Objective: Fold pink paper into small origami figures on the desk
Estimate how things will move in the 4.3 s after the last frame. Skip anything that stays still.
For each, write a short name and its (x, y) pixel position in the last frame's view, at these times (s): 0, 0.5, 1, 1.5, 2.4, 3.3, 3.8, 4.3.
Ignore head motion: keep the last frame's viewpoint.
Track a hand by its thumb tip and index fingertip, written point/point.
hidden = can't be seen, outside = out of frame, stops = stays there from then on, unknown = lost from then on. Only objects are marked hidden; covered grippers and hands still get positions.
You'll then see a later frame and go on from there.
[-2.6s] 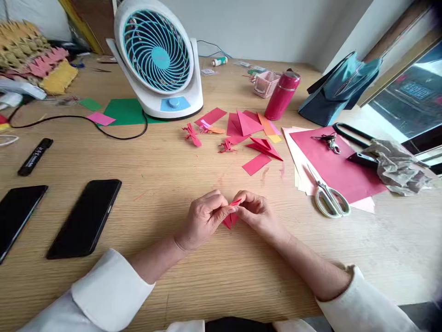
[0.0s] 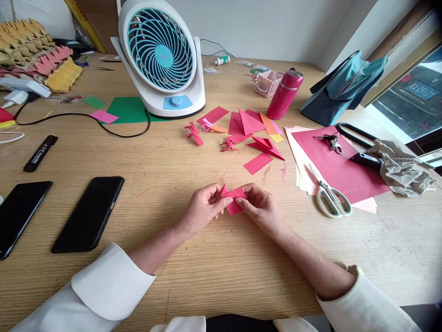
small folded pink origami paper: (233, 200) (229, 194) (230, 197) (230, 211) stops
left hand: (233, 198)/(224, 201) (234, 198)/(225, 197) (231, 202)/(229, 192) (224, 209)/(225, 205) (228, 219)/(226, 224) (223, 215)/(229, 220) (222, 225)/(238, 218) (222, 227)/(235, 219)
right hand: (236, 199)/(238, 197) (244, 198)/(238, 194) (242, 206)/(236, 205) (237, 217)/(234, 216) (236, 218)/(236, 219) (238, 212)/(235, 217) (252, 211)/(242, 213) (254, 222)/(238, 218)

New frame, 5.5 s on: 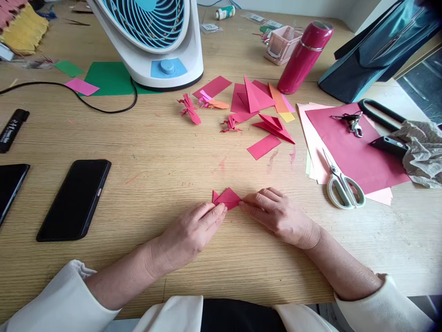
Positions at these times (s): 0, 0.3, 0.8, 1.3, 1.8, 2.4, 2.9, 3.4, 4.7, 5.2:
left hand: (213, 223)/(227, 213) (214, 223)/(227, 212) (214, 222)/(227, 210) (216, 219)/(229, 208) (225, 220)/(227, 207) (219, 208)/(229, 203) (229, 210)/(228, 201) (224, 207)/(224, 211) (221, 202)/(225, 205) (208, 211)/(222, 205)
right hand: (253, 213)/(241, 208) (249, 214)/(238, 208) (250, 216)/(233, 212) (252, 203)/(239, 200) (245, 211)/(236, 211) (243, 208)/(233, 203) (241, 207)/(233, 201) (235, 211)/(234, 208) (235, 209)/(224, 205) (237, 212)/(226, 206)

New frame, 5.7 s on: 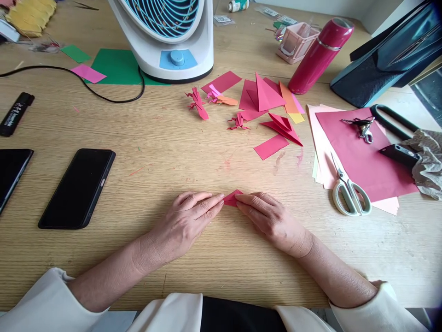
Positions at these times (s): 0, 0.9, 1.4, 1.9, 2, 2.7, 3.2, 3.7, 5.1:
small folded pink origami paper: (232, 198) (242, 202) (256, 192) (254, 194) (254, 195) (254, 200) (253, 203) (251, 193) (253, 197)
left hand: (208, 217)/(227, 204) (230, 202)/(234, 199) (255, 202)/(244, 197) (259, 198)/(249, 197) (259, 198)/(249, 198) (257, 199)/(249, 204) (255, 199)/(249, 205) (256, 191)/(243, 197) (259, 196)/(240, 199)
right hand: (246, 214)/(230, 205) (257, 201)/(244, 201) (260, 195)/(254, 196) (256, 203)/(258, 203) (256, 204)/(258, 204) (258, 201)/(261, 207) (256, 204)/(257, 210) (249, 208)/(259, 217) (261, 202)/(262, 219)

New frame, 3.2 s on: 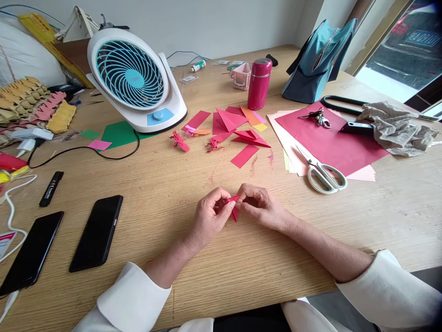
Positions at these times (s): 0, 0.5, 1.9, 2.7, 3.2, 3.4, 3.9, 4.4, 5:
small folded pink origami paper: (233, 205) (229, 197) (229, 200) (227, 197) (226, 194) (228, 193) (225, 195) (234, 200) (233, 217)
left hand: (234, 202)/(231, 208) (230, 194)/(224, 203) (233, 197)/(223, 205) (231, 195)/(222, 203) (231, 194)/(223, 198) (232, 194)/(220, 192) (232, 199)/(229, 199) (228, 202)/(230, 196) (225, 217)/(228, 220)
right hand: (235, 205)/(239, 210) (230, 210)/(242, 216) (233, 201)/(244, 217) (228, 213)/(245, 219) (231, 212)/(247, 222) (234, 211)/(244, 221) (230, 216)/(241, 221) (238, 198)/(233, 184) (237, 212)/(237, 217)

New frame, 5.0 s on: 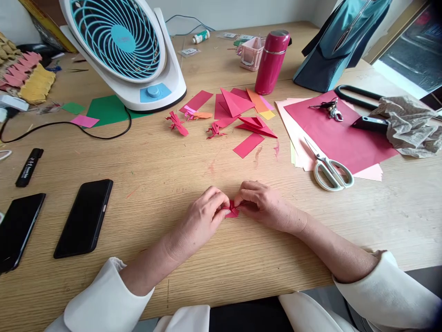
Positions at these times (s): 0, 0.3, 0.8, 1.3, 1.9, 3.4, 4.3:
left hand: (225, 209)/(227, 213) (227, 210)/(229, 212) (226, 218)/(238, 211) (227, 218)/(240, 211) (233, 210)/(233, 216) (230, 208)/(232, 213) (223, 214)/(235, 210)
right hand: (238, 205)/(237, 210) (236, 205)/(238, 210) (247, 211)/(243, 212) (246, 214)/(244, 215) (244, 210)/(246, 215) (246, 206)/(244, 209) (249, 215)/(239, 213)

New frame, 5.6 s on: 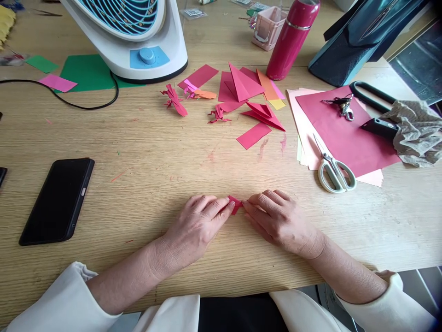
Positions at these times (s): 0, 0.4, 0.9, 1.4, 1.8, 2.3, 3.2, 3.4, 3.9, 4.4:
small folded pink origami paper: (235, 205) (235, 206) (235, 205) (233, 207) (239, 171) (223, 169) (226, 167) (227, 167) (228, 160) (228, 168)
left hand: (221, 218)/(236, 203) (225, 224)/(236, 204) (225, 220)/(235, 206) (234, 210)/(233, 205) (250, 164)/(235, 161) (231, 161)/(222, 165) (225, 157)/(220, 165) (227, 155)/(223, 165) (227, 157)/(229, 153) (227, 160)/(227, 162)
right hand: (251, 212)/(247, 213) (250, 215)/(246, 214) (251, 215)/(254, 217) (261, 196)/(259, 201) (236, 172)/(238, 177) (220, 167)/(224, 173) (221, 167)/(225, 175) (222, 164)/(224, 173) (230, 158)/(229, 167) (228, 163)/(226, 172)

